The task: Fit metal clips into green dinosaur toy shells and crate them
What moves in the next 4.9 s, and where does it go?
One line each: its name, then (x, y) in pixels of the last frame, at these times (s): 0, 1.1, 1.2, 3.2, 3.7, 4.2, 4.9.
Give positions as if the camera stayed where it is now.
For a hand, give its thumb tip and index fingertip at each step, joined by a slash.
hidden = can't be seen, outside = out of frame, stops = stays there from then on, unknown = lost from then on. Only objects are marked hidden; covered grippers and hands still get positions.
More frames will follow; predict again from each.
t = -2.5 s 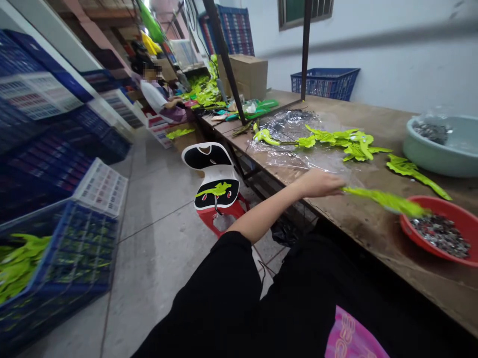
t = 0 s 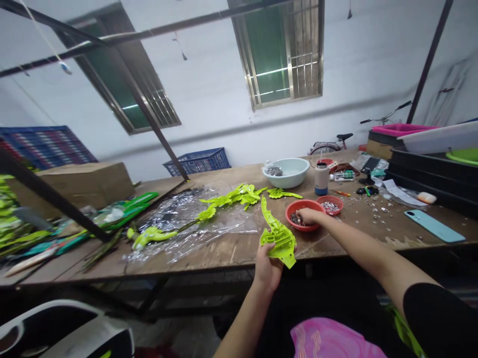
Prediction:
lime green dinosaur toy shell: (278, 237) (288, 238) (287, 240) (289, 235) (273, 237) (292, 239) (302, 241)
small blue-handled screwdriver: hidden hidden (311, 204) (332, 208) hidden hidden (336, 222)
left hand: (278, 242)/(271, 229) (292, 247)/(282, 235) (292, 246)/(281, 235) (297, 247)/(284, 233) (268, 238)/(268, 229) (291, 241)/(286, 233) (303, 252)/(299, 233)
right hand: (296, 224)/(297, 221) (309, 212)/(309, 206) (307, 212)/(309, 204) (309, 206)/(315, 210) (324, 204)/(328, 201) unknown

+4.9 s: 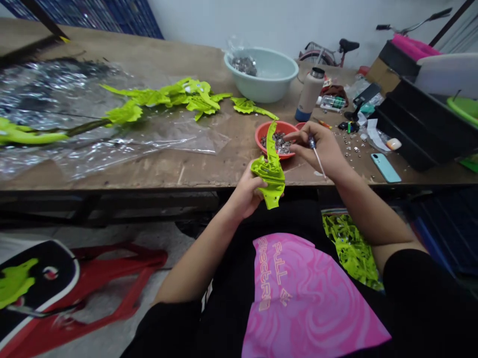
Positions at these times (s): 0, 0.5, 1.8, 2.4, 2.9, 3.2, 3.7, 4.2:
lime green dinosaur toy shell: (270, 173) (275, 195) (276, 188) (270, 170) (274, 169) (277, 171) (279, 177) (273, 182)
small blue-handled screwdriver: (317, 157) (296, 185) (299, 174) (275, 174) (289, 170) (288, 172) (286, 175) (284, 178)
left hand: (270, 185)/(268, 163) (269, 195)/(277, 178) (267, 192)/(273, 174) (268, 183)/(260, 162) (279, 177)/(266, 166) (279, 181)/(267, 172) (280, 185)/(272, 177) (272, 184)/(262, 175)
right hand: (290, 147)/(304, 144) (276, 169)/(291, 174) (282, 173)/(285, 170) (276, 179)/(279, 180) (272, 181)/(292, 166) (275, 182)/(292, 164) (275, 189)/(286, 167) (281, 181)/(280, 176)

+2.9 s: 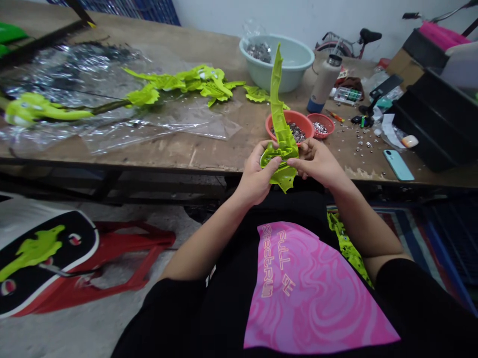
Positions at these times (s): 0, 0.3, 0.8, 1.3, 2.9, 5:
lime green dinosaur toy shell: (282, 151) (285, 155) (287, 161) (280, 166) hidden hidden
lime green dinosaur toy shell: (218, 91) (218, 91) (218, 91) (218, 91) (230, 115) (233, 109)
small blue-handled screwdriver: (297, 154) (296, 156) (294, 159) (292, 162) (371, 215) (272, 158)
left hand: (287, 157)/(274, 149) (287, 162)/(275, 156) (287, 168)/(280, 161) (279, 169)/(269, 160) (222, 132)/(218, 131) (275, 163)/(242, 143)
right hand: (280, 163)/(300, 152) (283, 166)/(300, 150) (282, 172)/(294, 153) (289, 162)/(287, 161) (360, 207)/(351, 209) (253, 137)/(270, 141)

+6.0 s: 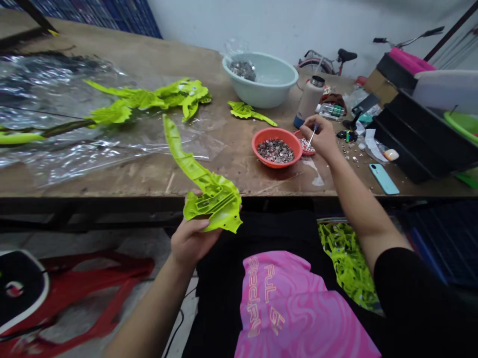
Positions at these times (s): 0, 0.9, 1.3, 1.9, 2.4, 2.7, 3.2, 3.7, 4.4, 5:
lime green dinosaur toy shell: (211, 196) (223, 183) (240, 195) (262, 221) (262, 226) (262, 225) (264, 228) (265, 229) (260, 207) (260, 205)
small blue-handled screwdriver: (311, 136) (302, 142) (275, 208) (283, 204) (285, 207) (286, 215) (288, 216) (284, 212) (276, 189) (264, 202)
left hand: (211, 219)/(201, 183) (226, 197)/(216, 167) (246, 198)/(236, 171) (258, 236)/(266, 202) (256, 241)/(269, 204) (255, 238)/(268, 200) (255, 241)/(268, 204) (259, 246)/(271, 204) (257, 214)/(254, 193) (268, 219)/(252, 195)
right hand: (298, 135)/(299, 133) (283, 139)/(292, 131) (236, 207)/(262, 194) (263, 195)/(271, 206) (260, 200)/(274, 205) (260, 204)/(271, 208) (262, 204)/(276, 208) (263, 204)/(274, 211) (268, 197)/(269, 194) (259, 208)/(271, 204)

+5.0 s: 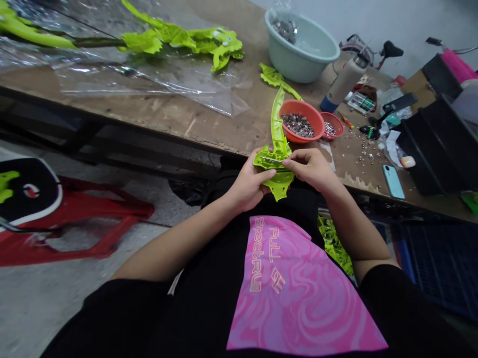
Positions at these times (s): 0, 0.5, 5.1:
left hand: (283, 173)/(270, 153) (280, 163)/(268, 149) unknown
right hand: (275, 164)/(286, 167) (276, 163)/(296, 161) unknown

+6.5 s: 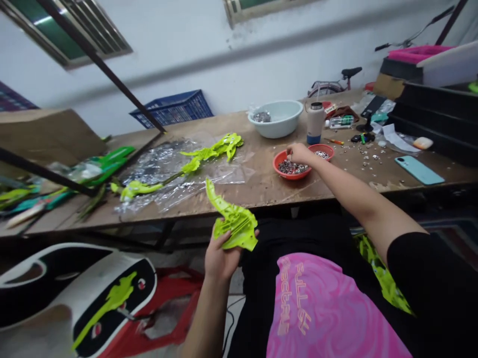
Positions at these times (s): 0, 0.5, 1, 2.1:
lime green dinosaur toy shell: (235, 223) (250, 213) (240, 222) (224, 232)
left hand: (233, 230)/(225, 221) (253, 220)/(243, 210) (242, 229)/(232, 220) (227, 240)/(217, 229)
right hand: (289, 157)/(286, 157) (298, 163)/(296, 163) (287, 163)/(288, 160) unknown

